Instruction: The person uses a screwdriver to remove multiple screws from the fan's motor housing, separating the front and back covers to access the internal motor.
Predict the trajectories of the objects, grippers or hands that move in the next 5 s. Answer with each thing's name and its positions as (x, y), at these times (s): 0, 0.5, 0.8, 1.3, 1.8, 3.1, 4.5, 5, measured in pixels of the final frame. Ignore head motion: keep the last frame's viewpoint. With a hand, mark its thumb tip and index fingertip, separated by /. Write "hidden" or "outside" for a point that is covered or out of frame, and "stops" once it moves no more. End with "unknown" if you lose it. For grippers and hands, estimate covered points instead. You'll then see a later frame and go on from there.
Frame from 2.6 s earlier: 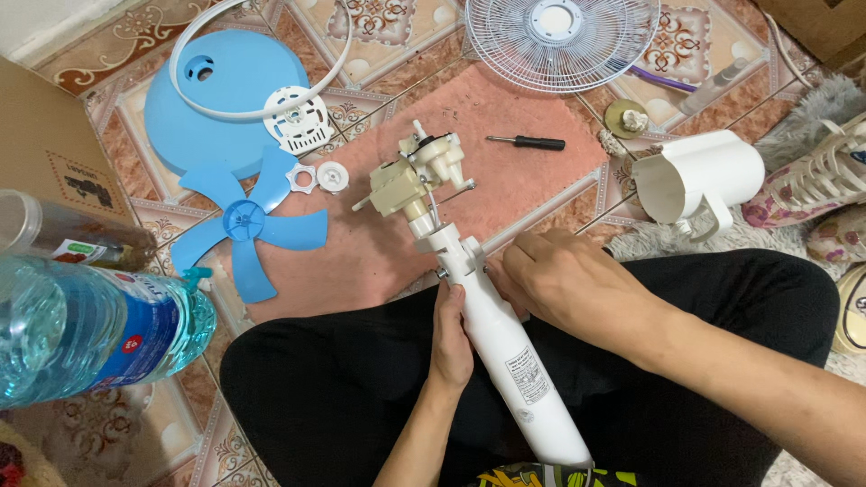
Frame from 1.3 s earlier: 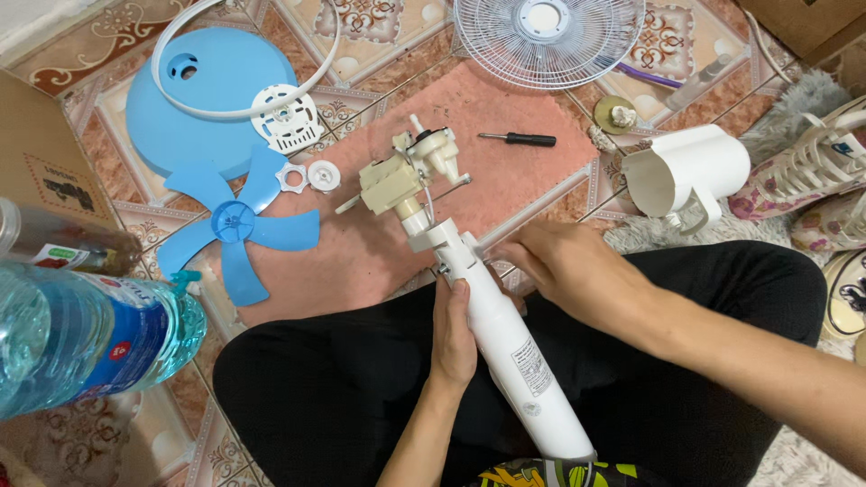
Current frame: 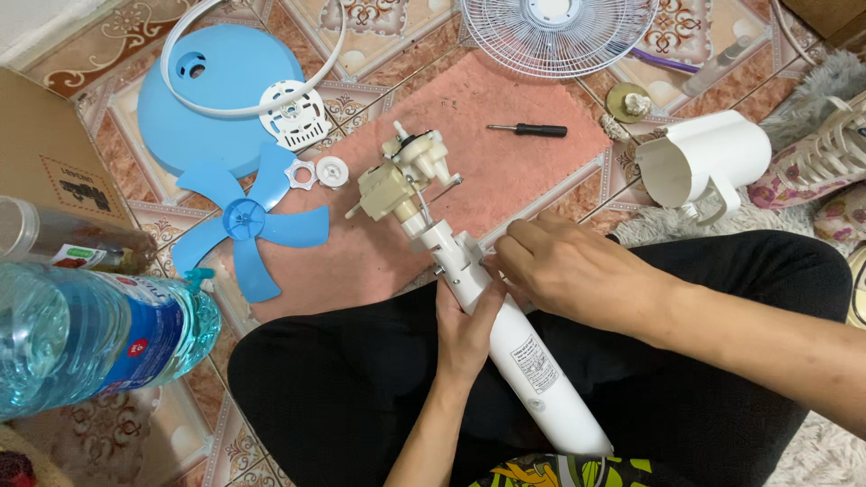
white fan stand with motor: (474, 288) (472, 286) (472, 286) (472, 281) (459, 121) (424, 168) (448, 162) (453, 158)
small short screwdriver bit: (489, 253) (489, 257) (490, 259) (489, 255) hidden (449, 168) (473, 162) (479, 164)
left hand: (503, 288)/(487, 266) (515, 286)/(499, 269) (507, 285)/(492, 269) (501, 279)/(489, 266) (501, 129)/(473, 115) (467, 176)/(429, 160) (478, 178)/(439, 162) (474, 175)/(448, 155)
right hand: (508, 278)/(520, 275) (500, 275)/(495, 259) (517, 272)/(513, 269) (502, 259)/(529, 262) (493, 117)/(529, 120) (467, 168)/(490, 177) (497, 149)/(501, 176) (501, 160)/(502, 171)

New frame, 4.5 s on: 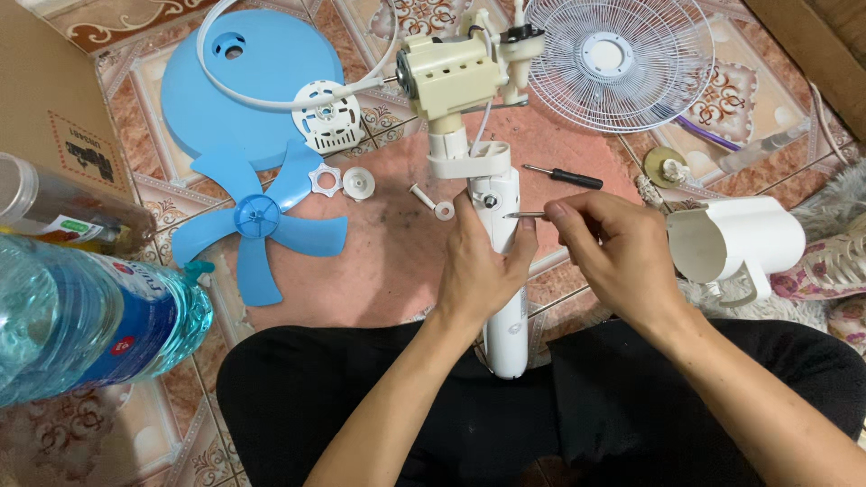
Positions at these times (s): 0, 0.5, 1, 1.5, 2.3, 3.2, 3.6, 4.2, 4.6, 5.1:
white fan stand with motor: (495, 206) (505, 205) (512, 207) (512, 206) (509, 206) (511, 206) (513, 207) (465, 204) stops
small short screwdriver bit: (528, 215) (534, 218) (540, 222) (540, 220) (540, 221) (539, 220) (541, 222) (567, 210) (510, 195) (507, 198)
left hand: (527, 230)/(484, 202) (528, 230)/(497, 199) (536, 231)/(505, 190) (543, 233)/(495, 182) (535, 237)/(493, 190) (536, 235)/(492, 189) (537, 234)/(494, 189) (490, 210)/(488, 207) (494, 214)/(495, 213) (504, 216)/(503, 217)
right hand: (556, 207)/(554, 234) (558, 220)/(557, 230) (563, 222)/(566, 241) (556, 226)/(557, 218) (567, 215)/(563, 253) (560, 223)/(561, 240) (565, 226)/(568, 255) (591, 230)/(576, 207) (534, 216)/(527, 199) (522, 218)/(520, 202)

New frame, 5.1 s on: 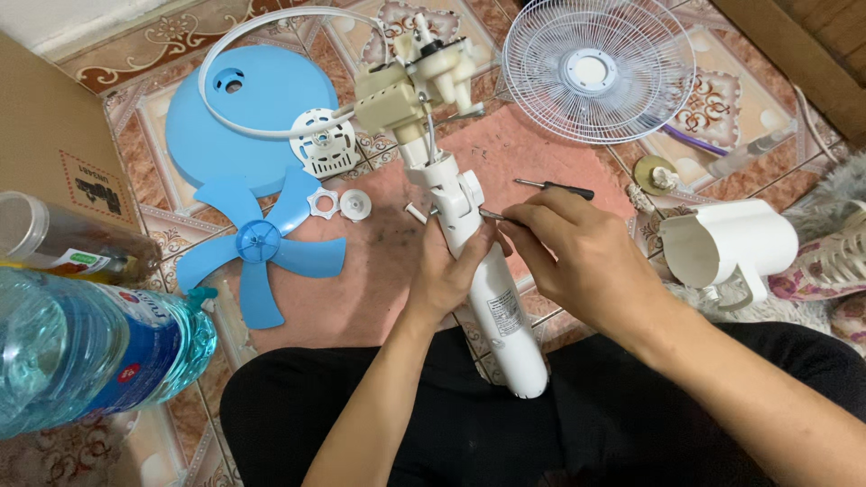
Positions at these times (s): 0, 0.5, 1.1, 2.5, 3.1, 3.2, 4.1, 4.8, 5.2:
white fan stand with motor: (461, 223) (477, 227) (502, 242) (506, 250) (511, 250) (512, 250) (517, 255) (448, 242) (445, 228)
small short screwdriver bit: (492, 215) (514, 227) (543, 247) (546, 257) (551, 258) (555, 259) (560, 264) (565, 249) (521, 230)
left hand: (492, 232)/(492, 233) (511, 249)/(480, 233) (540, 270)/(506, 245) (539, 281)/(510, 256) (540, 282)/(510, 256) (544, 282)/(512, 256) (551, 286)/(518, 263) (480, 254)/(484, 257) (474, 241)/(480, 249)
right hand: (508, 233)/(505, 219) (537, 236)/(533, 240) (561, 249)/(570, 291) (567, 264)/(566, 307) (568, 276)/(567, 305) (573, 266)/(567, 306) (578, 265)/(578, 310) (577, 257)/(586, 277) (527, 257)/(540, 234)

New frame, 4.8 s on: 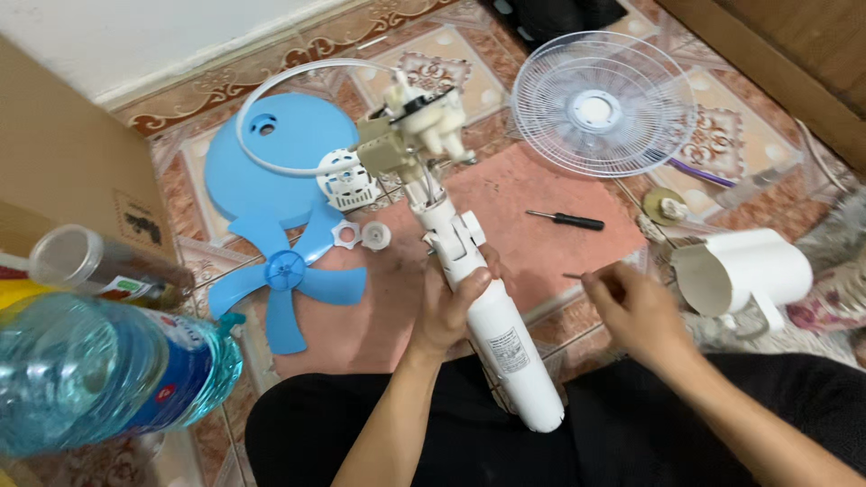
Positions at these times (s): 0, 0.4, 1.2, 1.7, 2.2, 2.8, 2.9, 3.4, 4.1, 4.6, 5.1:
white fan stand with motor: (463, 268) (460, 255) (519, 276) (513, 298) (497, 302) (495, 266) (506, 251) (531, 320) (553, 278) (573, 301) (614, 344)
small short screwdriver bit: (575, 276) (533, 258) stops
white motor cover with handle: (741, 275) (741, 275) (741, 275) (741, 275) (741, 275) (741, 275) (741, 275) (741, 275) (748, 274) (795, 271) outside
left hand: (493, 278)/(497, 282) (488, 266)/(493, 274) (424, 258)/(405, 180) (396, 231)/(387, 182) (379, 232)/(377, 190) (369, 186)/(357, 136) (395, 178)/(371, 125) (510, 287)/(460, 221) (544, 274)/(474, 214) (571, 306)/(492, 234) (662, 350)/(566, 276)
right hand: (587, 283)/(597, 303) (539, 284)/(551, 262) (518, 396)/(535, 346) (523, 415)/(538, 341) (513, 432)/(518, 374) (492, 385)/(513, 306) (496, 366)/(516, 273) (688, 286)/(708, 248) (760, 295)/(814, 282) (860, 227)/(851, 208) outside

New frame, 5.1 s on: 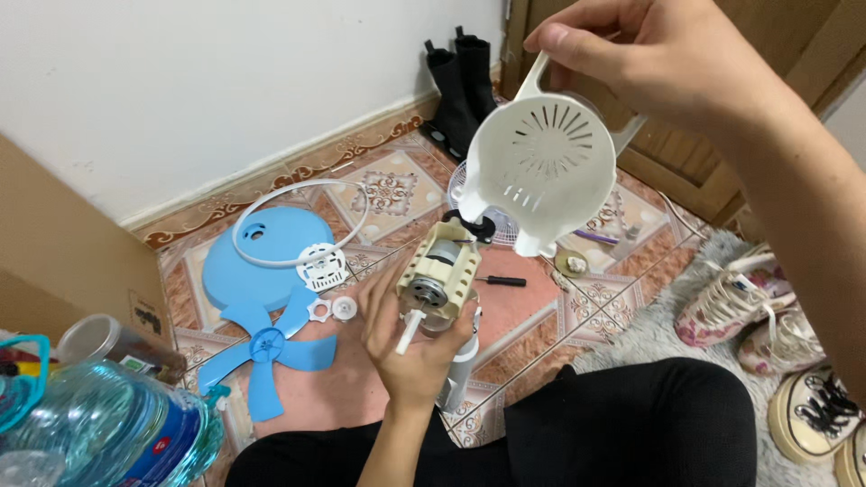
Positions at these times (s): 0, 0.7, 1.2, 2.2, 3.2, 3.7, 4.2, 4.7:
white fan stand with motor: (447, 304) (425, 323) (429, 321) (453, 326) (501, 377) (479, 439) (459, 464) (456, 436)
white motor cover with handle: (541, 165) (489, 182) (469, 225) (462, 262) (567, 309) (516, 360) (493, 372) (490, 354)
left hand: (471, 304)/(416, 270) (449, 335)/(398, 291) (426, 335)/(388, 277) (477, 359)/(415, 278) (531, 409)/(484, 328) (508, 465)/(454, 394) outside/(434, 403) (473, 442)/(471, 392)
right hand: (544, 43)/(534, 73) (482, 84)/(482, 84) (447, 139)/(457, 154) (429, 167)/(466, 191) (572, 228)/(551, 244) (514, 294)/(499, 309) (496, 313)/(482, 328) (503, 304)/(489, 317)

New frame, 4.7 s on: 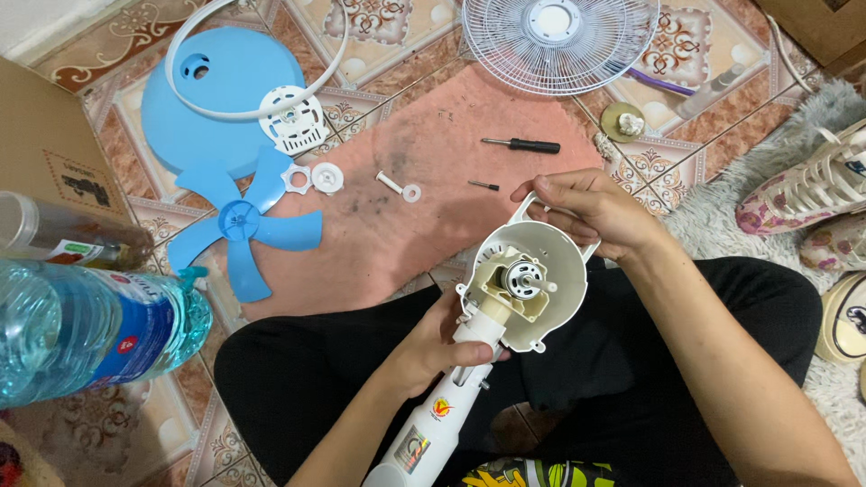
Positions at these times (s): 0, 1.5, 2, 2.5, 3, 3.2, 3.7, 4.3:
white fan stand with motor: (471, 349) (405, 391) (384, 391) (355, 383) (364, 401) (402, 407) (409, 408) (404, 397)
white motor cover with handle: (529, 277) (439, 320) (417, 323) (377, 313) (386, 329) (439, 336) (445, 334) (428, 323)
white plastic pin knob: (388, 181) (388, 181) (388, 181) (378, 179) (440, 247) (460, 258) (468, 263) (460, 260)
left hand: (492, 366)/(489, 294) (419, 417)/(391, 315) (387, 414)/(381, 318) (353, 394)/(344, 320) (362, 419)/(370, 340) (411, 437)/(407, 341) (417, 438)/(416, 338) (411, 423)/(431, 365)
right hand: (543, 190)/(521, 205) (485, 202)/(464, 219) (469, 198)/(460, 210) (372, 181)/(369, 181) (453, 246)/(435, 232) (468, 258)/(453, 251) (476, 274)/(460, 258) (473, 269)/(447, 265)

